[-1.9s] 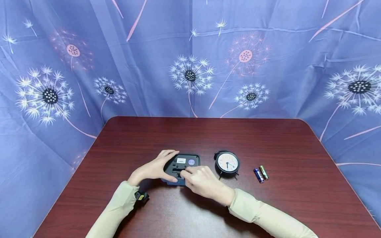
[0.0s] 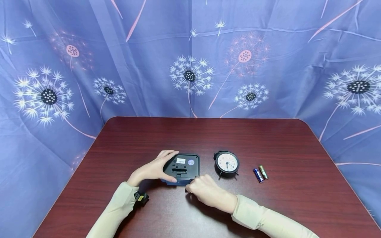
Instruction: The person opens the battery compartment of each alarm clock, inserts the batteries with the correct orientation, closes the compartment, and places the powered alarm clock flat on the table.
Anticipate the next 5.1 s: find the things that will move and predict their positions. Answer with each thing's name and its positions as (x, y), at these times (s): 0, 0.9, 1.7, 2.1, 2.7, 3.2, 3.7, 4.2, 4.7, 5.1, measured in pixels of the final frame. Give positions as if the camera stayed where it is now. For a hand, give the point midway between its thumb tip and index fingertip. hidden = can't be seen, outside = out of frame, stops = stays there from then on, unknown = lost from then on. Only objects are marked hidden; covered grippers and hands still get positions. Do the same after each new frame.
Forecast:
right hand: (193, 193) (193, 196) (193, 192) (197, 182) (217, 163) (238, 157) (249, 162) (255, 168) (254, 171) (253, 173)

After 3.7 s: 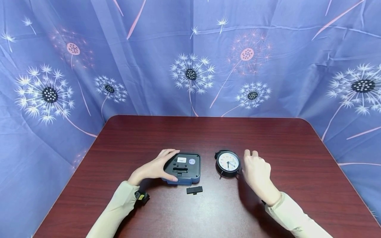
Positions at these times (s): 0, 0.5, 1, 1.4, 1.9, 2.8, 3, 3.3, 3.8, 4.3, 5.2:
blue AA battery: hidden hidden hidden hidden (258, 175) hidden hidden hidden (245, 152) (236, 152) (214, 162)
right hand: (251, 162) (256, 167) (255, 171) (254, 173) (260, 165) (258, 172) (257, 169) (253, 163) (248, 152) (237, 152) (214, 161)

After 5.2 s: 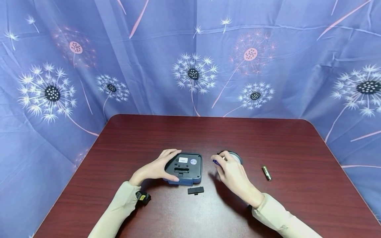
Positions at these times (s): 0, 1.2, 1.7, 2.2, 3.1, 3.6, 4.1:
blue AA battery: (216, 163) (192, 166) (189, 169) (185, 170) (181, 170) stops
right hand: (215, 162) (194, 166) (191, 170) (188, 169) (190, 173) (189, 176) (189, 177)

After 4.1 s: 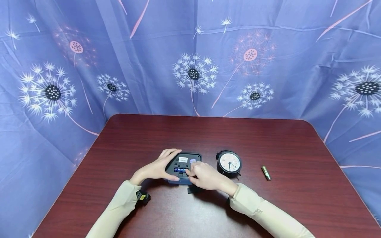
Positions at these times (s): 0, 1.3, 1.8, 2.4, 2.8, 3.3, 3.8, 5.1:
black battery cover: (194, 190) (194, 190) (194, 190) (194, 190) (190, 190) (189, 189) (186, 186) (178, 171)
right hand: (189, 176) (191, 175) (199, 181) (199, 193) (198, 193) (198, 189) (195, 189) (185, 173)

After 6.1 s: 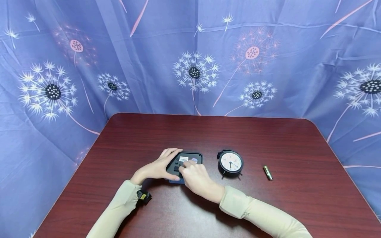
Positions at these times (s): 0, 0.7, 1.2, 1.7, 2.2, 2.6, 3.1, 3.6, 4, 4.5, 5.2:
right hand: (185, 173) (185, 173) (184, 173) (188, 174) (189, 176) (191, 180) (190, 180) (187, 176) (194, 168) (198, 166) (198, 166)

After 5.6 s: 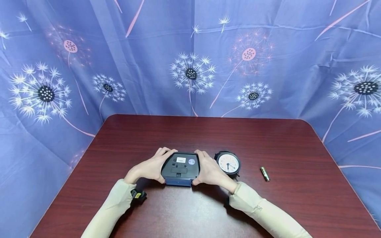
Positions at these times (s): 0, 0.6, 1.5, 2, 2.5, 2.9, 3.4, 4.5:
blue square alarm clock: (180, 169) (181, 169) (182, 166) (180, 162) (178, 160) (178, 157) (180, 155) (180, 152)
black battery cover: (179, 171) (180, 171) (180, 168) (177, 164) (176, 162) (175, 159) (176, 156) hidden
left hand: (174, 167) (174, 168) (176, 167) (174, 164) (172, 162) (173, 160) (176, 159) (177, 158)
right hand: (195, 167) (196, 167) (196, 163) (199, 156) (198, 156) (195, 159) (184, 166) (178, 163)

